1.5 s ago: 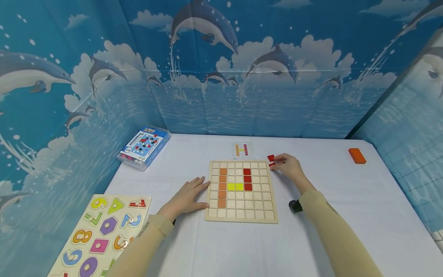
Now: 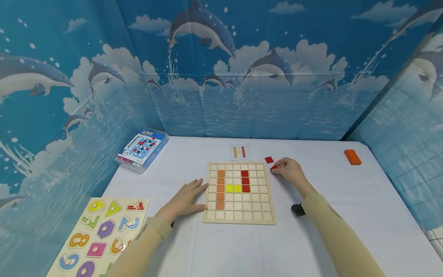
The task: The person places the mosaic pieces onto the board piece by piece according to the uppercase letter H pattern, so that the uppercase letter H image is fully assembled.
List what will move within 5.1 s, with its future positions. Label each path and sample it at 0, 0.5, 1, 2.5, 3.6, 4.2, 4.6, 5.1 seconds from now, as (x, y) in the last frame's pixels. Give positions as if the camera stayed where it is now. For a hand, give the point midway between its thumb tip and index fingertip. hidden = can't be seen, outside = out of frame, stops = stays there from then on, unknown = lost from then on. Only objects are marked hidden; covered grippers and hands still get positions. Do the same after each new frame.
red square mosaic tile: (275, 167) (262, 173) (249, 186) (246, 197) stops
right hand: (281, 168) (268, 173) (255, 188) (254, 192) (276, 154) (276, 156) stops

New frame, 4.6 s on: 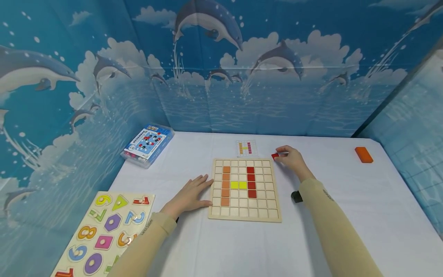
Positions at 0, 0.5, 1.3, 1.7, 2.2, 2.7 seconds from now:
red square mosaic tile: (275, 156) (277, 157) (278, 156) (275, 161) (259, 187) (252, 201)
right hand: (282, 154) (281, 156) (283, 157) (280, 161) (265, 186) (260, 200)

